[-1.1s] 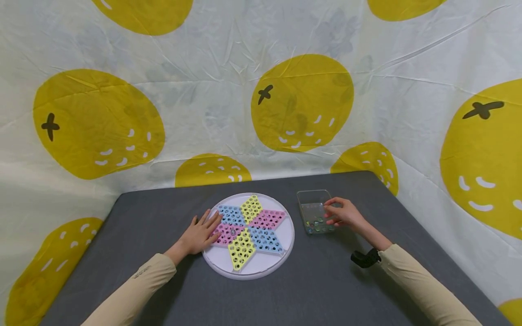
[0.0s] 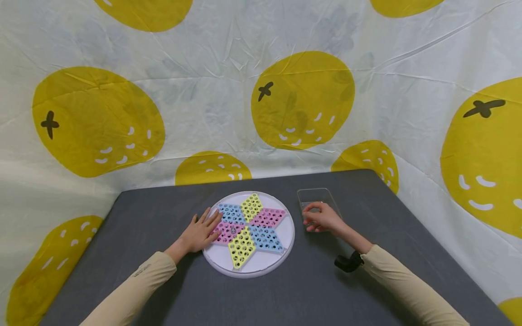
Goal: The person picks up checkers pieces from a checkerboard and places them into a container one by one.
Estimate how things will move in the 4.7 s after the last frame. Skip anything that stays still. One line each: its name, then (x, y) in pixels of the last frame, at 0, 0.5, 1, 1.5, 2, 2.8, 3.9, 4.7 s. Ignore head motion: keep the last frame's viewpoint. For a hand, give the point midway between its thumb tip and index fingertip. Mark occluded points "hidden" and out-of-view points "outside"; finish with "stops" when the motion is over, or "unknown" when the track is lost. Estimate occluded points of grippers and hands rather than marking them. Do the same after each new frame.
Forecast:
right hand: (309, 214) (297, 217) (284, 221) (266, 225) (249, 225) (238, 230) (236, 232) (240, 233)

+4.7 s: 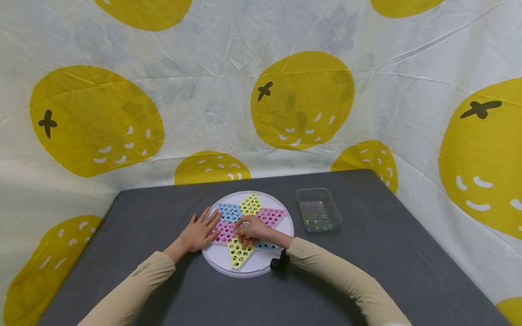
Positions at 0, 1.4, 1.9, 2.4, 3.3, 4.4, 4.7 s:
glass marble: (236, 229) (262, 228) (273, 224) (287, 219) (308, 214) (321, 202) (320, 201)
right hand: (239, 232) (267, 233) (278, 227) (292, 223) (315, 215) (327, 202) (326, 201)

